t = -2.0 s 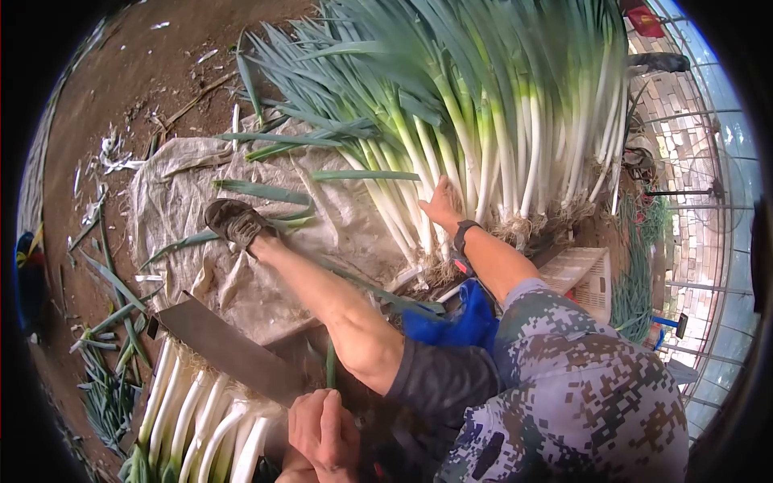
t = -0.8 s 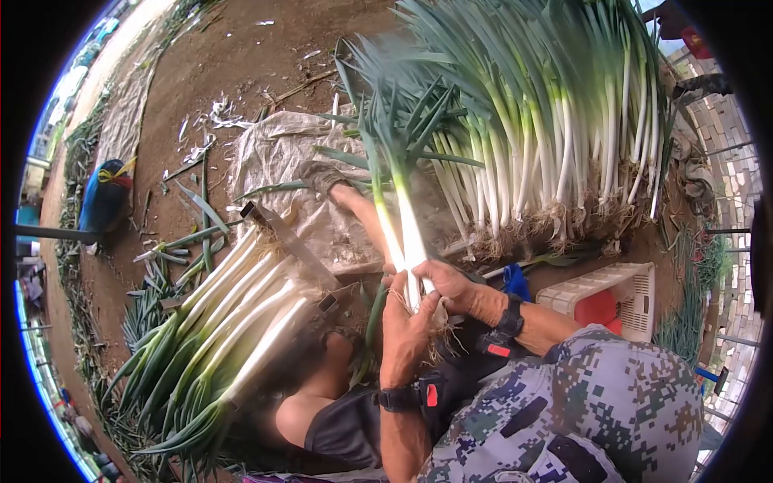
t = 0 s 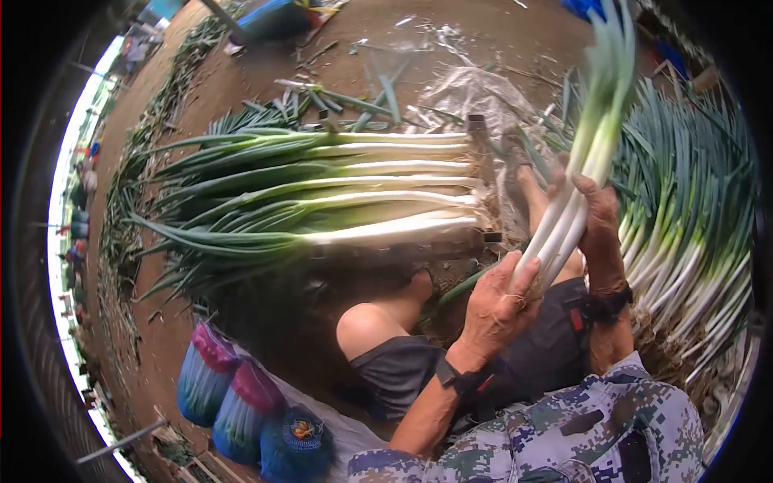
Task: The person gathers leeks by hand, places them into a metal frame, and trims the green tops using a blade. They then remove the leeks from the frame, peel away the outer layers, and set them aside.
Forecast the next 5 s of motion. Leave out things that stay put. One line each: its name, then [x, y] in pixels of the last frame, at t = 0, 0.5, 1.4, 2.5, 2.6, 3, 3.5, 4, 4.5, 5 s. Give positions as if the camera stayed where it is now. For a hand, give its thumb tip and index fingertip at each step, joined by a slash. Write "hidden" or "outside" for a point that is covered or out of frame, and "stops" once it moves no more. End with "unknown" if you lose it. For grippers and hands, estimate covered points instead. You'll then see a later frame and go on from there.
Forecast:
bunch of leeks: [592, 151] [304, 227] [331, 211] [334, 216] [331, 208] [318, 204] stops
left hand: [528, 300]/[533, 258] [267, 256]/[244, 240] [295, 204]/[274, 192] [306, 199]/[297, 184] [302, 199]/[295, 183] [290, 171]/[287, 167] [590, 222]/[576, 216] [604, 234]/[602, 227] [582, 243]/[582, 240] [600, 262]/[600, 257]
right hand: [577, 177]/[564, 156] [374, 225]/[362, 192] [398, 208]/[398, 181] [415, 188]/[431, 162] [416, 190]/[432, 163] [537, 157]/[540, 139] [675, 273]/[685, 282] [675, 264]/[686, 271] [668, 270]/[674, 275] [666, 269]/[674, 274]

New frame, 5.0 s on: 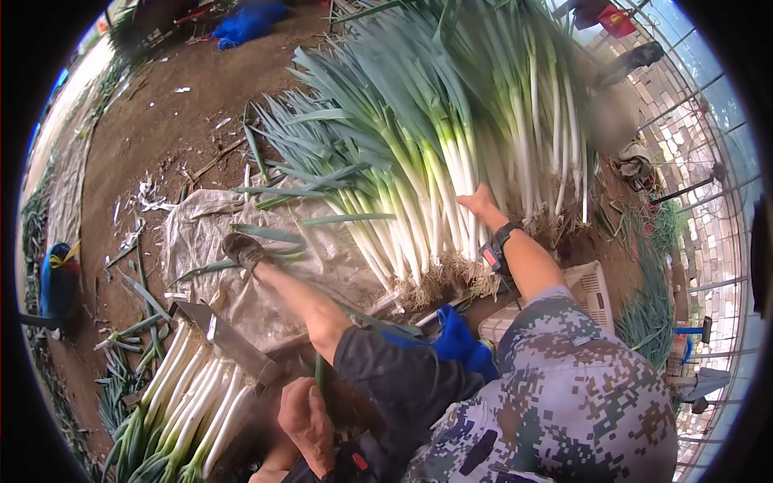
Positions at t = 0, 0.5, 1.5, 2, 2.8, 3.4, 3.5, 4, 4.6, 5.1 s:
bunch of leeks: [454, 139] [392, 182] [166, 316] [174, 444] [160, 476] [149, 428] [148, 428] [143, 432] [138, 440] [141, 423]
left hand: [315, 386]/[311, 382] [413, 355]/[367, 325] [269, 460]/[229, 464] [248, 453]/[226, 442] outside [144, 440]/[130, 429] [140, 439]/[126, 429] [132, 442]/[118, 435] [142, 456]/[128, 450] [138, 433]/[124, 427]
right hand: [457, 198]/[473, 187] [386, 275]/[375, 272] [147, 416]/[154, 385] [177, 435]/[163, 411] [185, 460]/[169, 456] [162, 382]/[154, 376] [163, 377]/[154, 371] [165, 401]/[155, 390] [160, 397]/[149, 391] [168, 376]/[155, 369]

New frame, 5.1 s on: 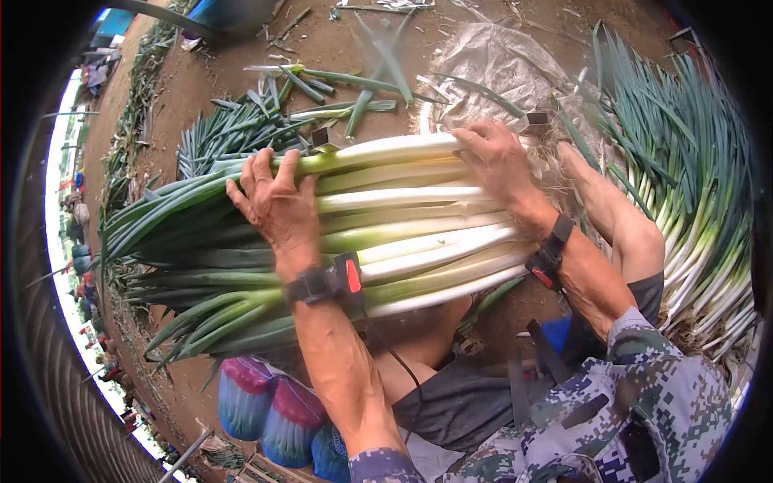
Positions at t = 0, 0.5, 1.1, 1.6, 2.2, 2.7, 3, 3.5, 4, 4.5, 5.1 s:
bunch of leeks: hidden hidden hidden hidden hidden hidden [699, 219] [699, 219] [698, 217] [709, 233] [706, 263]
left hand: [310, 176]/[293, 153] [289, 176]/[258, 144] [339, 291]/[333, 270] [339, 318]/[337, 301] [342, 306]/[333, 289] [328, 274]/[326, 275] [341, 249]/[339, 242] [601, 243]/[598, 233] [616, 255]/[614, 250] [646, 304]/[647, 300] [634, 347]/[638, 319]
right hand: [461, 154]/[454, 133] [458, 145]/[455, 122] [455, 170]/[450, 151] [461, 274]/[466, 261] [498, 269]/[498, 250] [475, 265]/[484, 227] [588, 229]/[597, 190] [681, 242]/[694, 253] [678, 244]/[690, 251] [685, 262]/[684, 266] [671, 283]/[656, 279]

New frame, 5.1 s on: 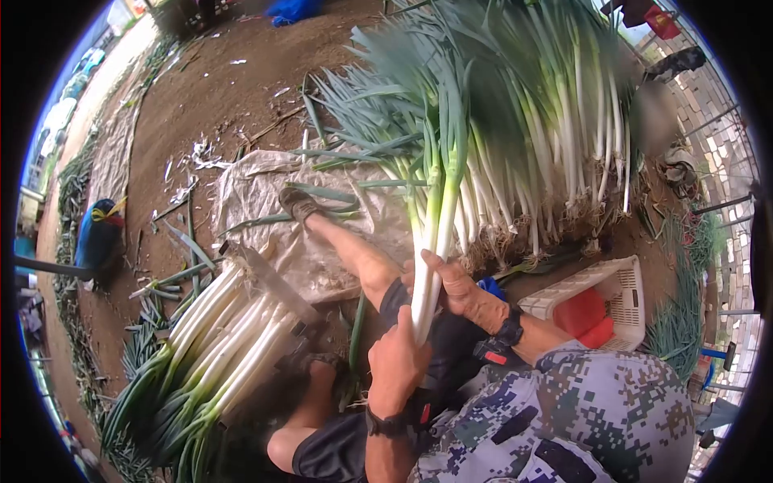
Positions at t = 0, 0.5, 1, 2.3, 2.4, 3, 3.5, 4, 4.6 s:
bunch of leeks: [441, 187] [284, 258] [200, 412] [192, 409] [192, 405] [193, 406] [198, 407] [192, 403] [193, 411]
left hand: [427, 342]/[408, 316] [329, 390]/[296, 373] [281, 356]/[278, 352] [189, 415]/[181, 410] [194, 409]/[184, 405] [190, 408]/[180, 403] [210, 420]/[183, 401] [191, 421]/[175, 402] [217, 418]/[194, 401]
right hand: [424, 249]/[415, 257] [274, 264]/[259, 255] [228, 394]/[207, 374] [237, 393]/[213, 373] [237, 391]/[213, 372] [242, 330]/[228, 322] [289, 343]/[285, 336] [270, 326]/[270, 319] [240, 365]/[234, 347]

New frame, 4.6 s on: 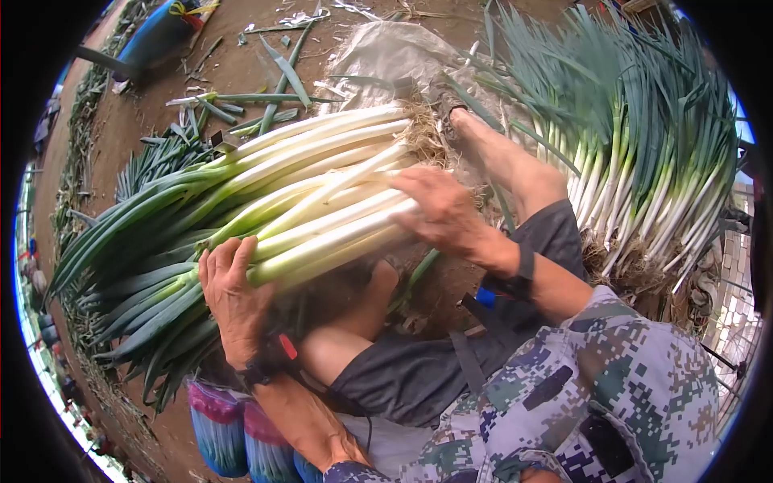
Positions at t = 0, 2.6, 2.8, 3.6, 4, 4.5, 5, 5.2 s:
bunch of leeks: [260, 254] hidden hidden [251, 243] [228, 260] hidden hidden hidden
bunch of leeks: hidden hidden [600, 173] [642, 157] [668, 103] [238, 216] [222, 223] [245, 218]

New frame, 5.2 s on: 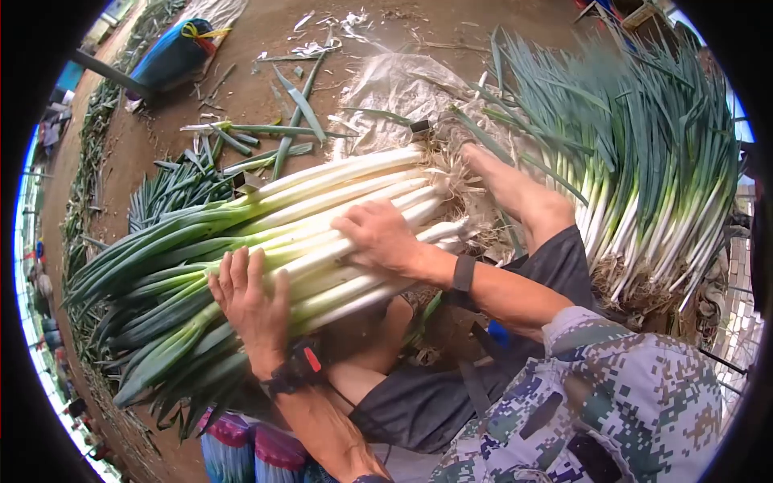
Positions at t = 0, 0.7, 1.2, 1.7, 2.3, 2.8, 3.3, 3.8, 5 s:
bunch of leeks: [272, 263] [260, 269] [276, 262] [263, 272] hidden hidden [249, 273] [253, 269] [254, 362]
bunch of leeks: hidden hidden hidden hidden [601, 181] [592, 181] [598, 166] [595, 148] [578, 201]
loose green leek leaf: [556, 176] [556, 176] [556, 176] [556, 176] [556, 176] [556, 176] [556, 176] [558, 156] [368, 251]
left hand: [275, 273]/[255, 254] [272, 275]/[261, 263] [274, 267]/[266, 244] [256, 260]/[246, 242] [270, 246]/[253, 233] [265, 252]/[248, 239] [257, 257]/[241, 245] [257, 264]/[244, 252] [303, 336]/[309, 297]
right hand: [346, 258]/[336, 228] [326, 236]/[325, 223] [351, 220]/[354, 215] [534, 152]/[529, 142] [582, 215]/[601, 212] [576, 214]/[587, 218] [584, 209]/[574, 210] [591, 167]/[575, 161] [576, 328]/[543, 261]

